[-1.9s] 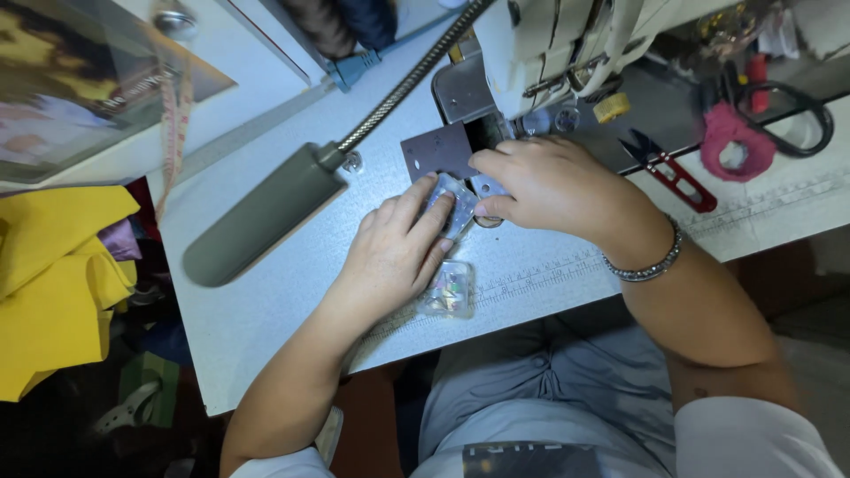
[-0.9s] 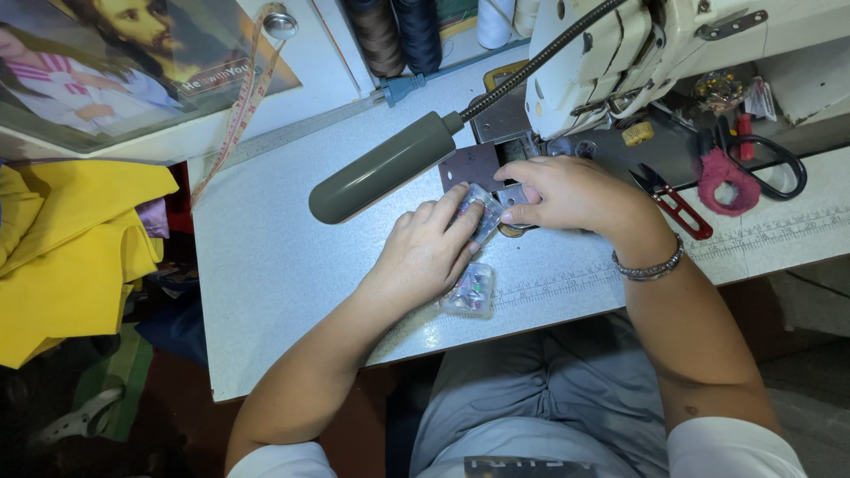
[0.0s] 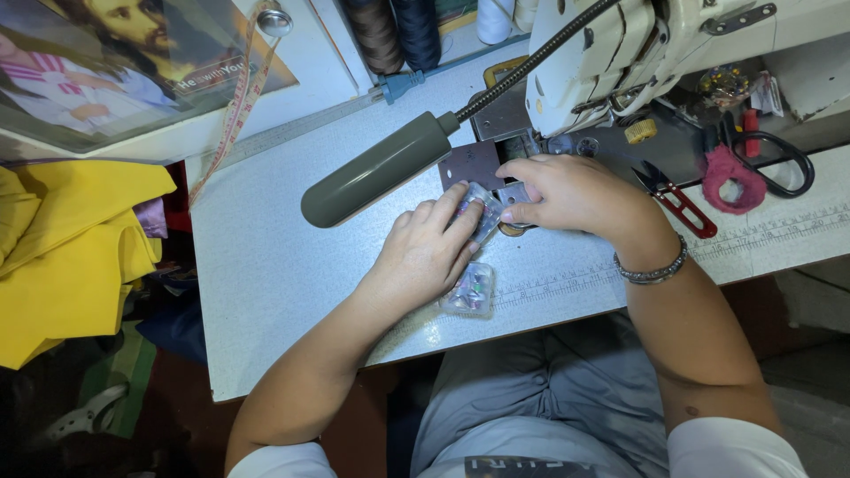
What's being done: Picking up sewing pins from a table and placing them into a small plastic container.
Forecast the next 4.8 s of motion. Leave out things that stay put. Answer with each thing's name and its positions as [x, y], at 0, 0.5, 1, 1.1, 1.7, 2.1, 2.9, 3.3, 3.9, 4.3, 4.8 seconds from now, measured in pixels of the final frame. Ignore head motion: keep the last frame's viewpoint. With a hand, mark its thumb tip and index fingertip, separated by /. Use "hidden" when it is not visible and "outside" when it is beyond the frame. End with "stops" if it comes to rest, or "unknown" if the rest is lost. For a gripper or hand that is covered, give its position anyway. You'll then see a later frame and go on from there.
right hand: [507, 215]/[502, 172] [510, 214]/[503, 173] [509, 211]/[506, 176] [509, 211]/[505, 178] [509, 211]/[505, 180] [509, 211]/[506, 179] [510, 213]/[507, 181] [507, 216]/[511, 187] [507, 218]/[519, 192] [509, 215]/[506, 180] [507, 215]/[502, 177]

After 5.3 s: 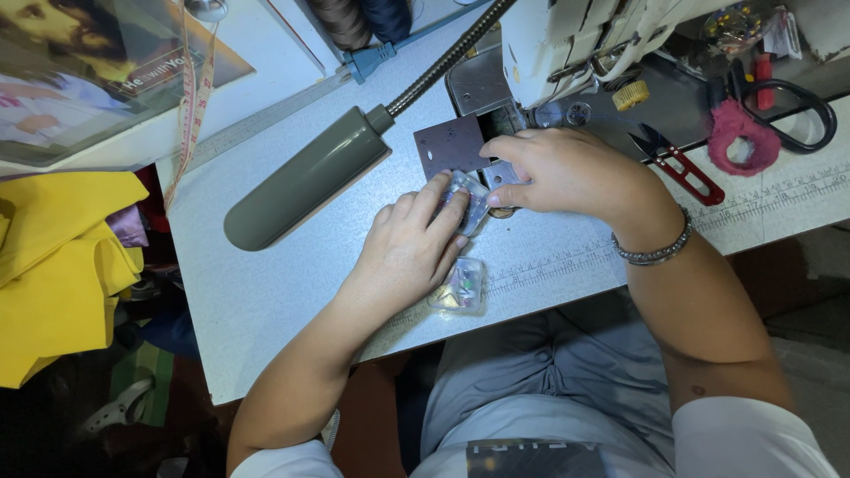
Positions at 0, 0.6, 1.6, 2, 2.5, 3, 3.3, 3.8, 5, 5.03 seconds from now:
right hand: [491, 197]/[485, 154] [491, 197]/[485, 152] [494, 198]/[498, 168] [495, 198]/[497, 168] [495, 201]/[494, 170] [496, 201]/[497, 173] stops

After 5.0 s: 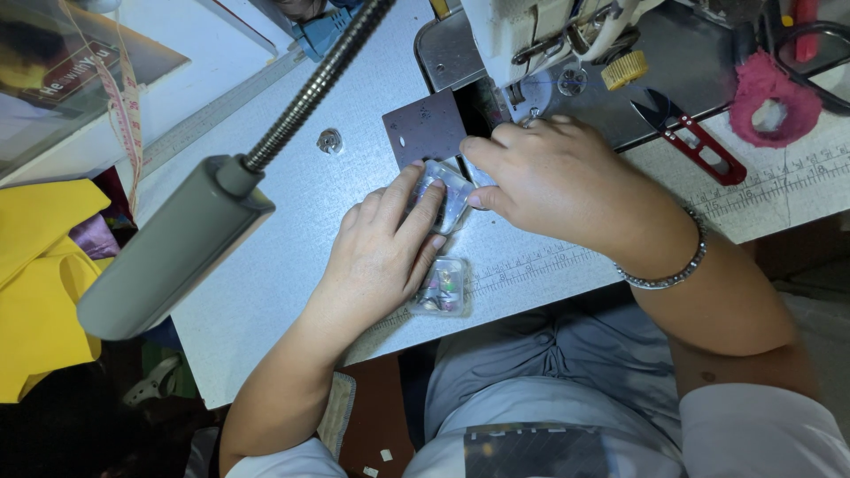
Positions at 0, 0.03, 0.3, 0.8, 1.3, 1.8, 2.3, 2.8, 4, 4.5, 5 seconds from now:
right hand: [474, 197]/[479, 162] [474, 197]/[479, 162] [472, 208]/[478, 169] [473, 217]/[469, 166] [476, 202]/[483, 164] [477, 193]/[487, 157] [477, 194]/[488, 158] [478, 196]/[488, 160] [479, 200]/[486, 165] [479, 203]/[489, 164] [484, 192]/[492, 158]

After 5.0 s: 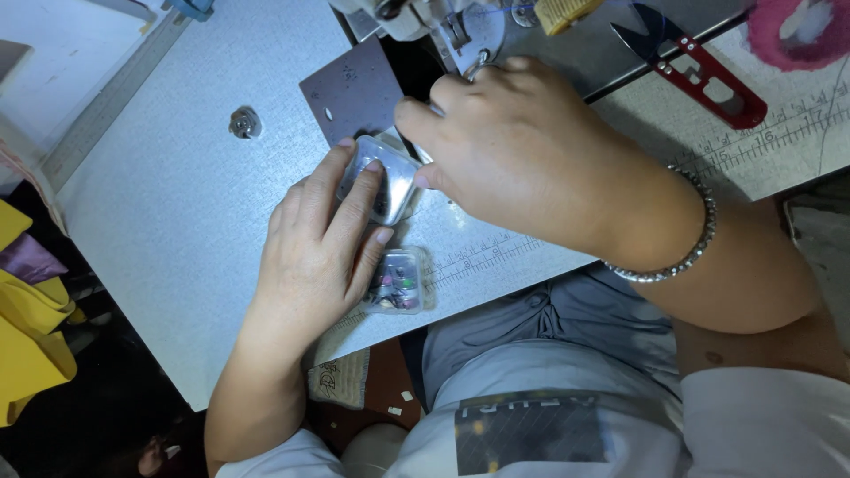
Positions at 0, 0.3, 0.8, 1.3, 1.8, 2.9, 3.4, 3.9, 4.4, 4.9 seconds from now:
right hand: [425, 174]/[426, 132] [421, 163]/[435, 120] [421, 141]/[433, 102] [421, 140]/[434, 100] [426, 142]/[442, 102] [428, 158]/[441, 120] [430, 159]/[443, 127] [433, 165]/[439, 134] [428, 175]/[439, 136] [427, 182]/[437, 138]

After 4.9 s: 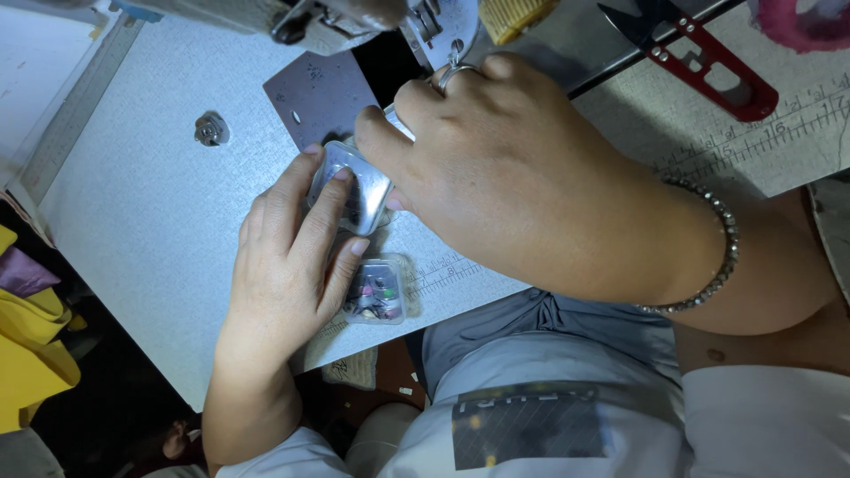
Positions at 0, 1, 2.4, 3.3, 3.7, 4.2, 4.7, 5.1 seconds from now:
right hand: [397, 194]/[400, 150] [385, 164]/[401, 153] [401, 166]/[405, 138] [400, 166]/[407, 136] [419, 140]/[413, 144] [416, 141]/[407, 150] [414, 135]/[413, 151] [411, 142]/[411, 151]

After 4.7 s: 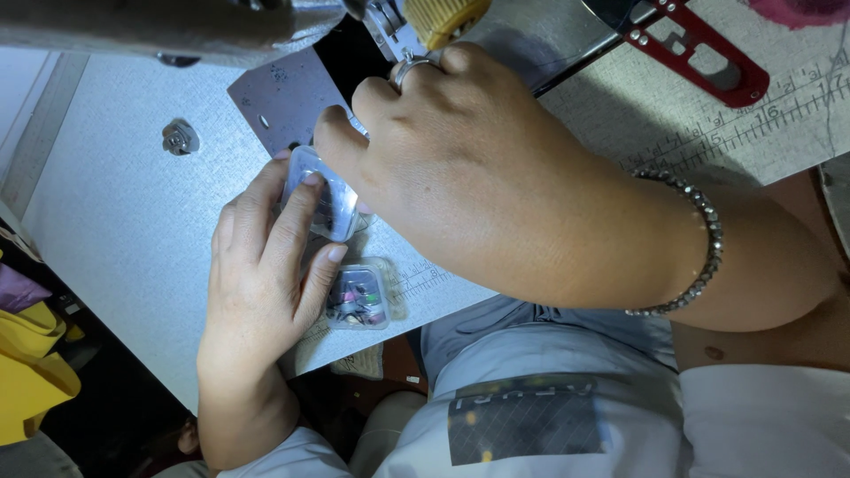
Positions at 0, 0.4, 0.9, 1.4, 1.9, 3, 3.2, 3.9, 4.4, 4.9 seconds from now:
right hand: [375, 140]/[374, 158] [372, 148]/[372, 159] [371, 152]/[367, 159] [384, 140]/[380, 169] [381, 143]/[378, 171] [385, 144]/[380, 173] [385, 144]/[381, 172] [371, 163]/[357, 166] [382, 135]/[374, 156] [372, 168]/[378, 141]

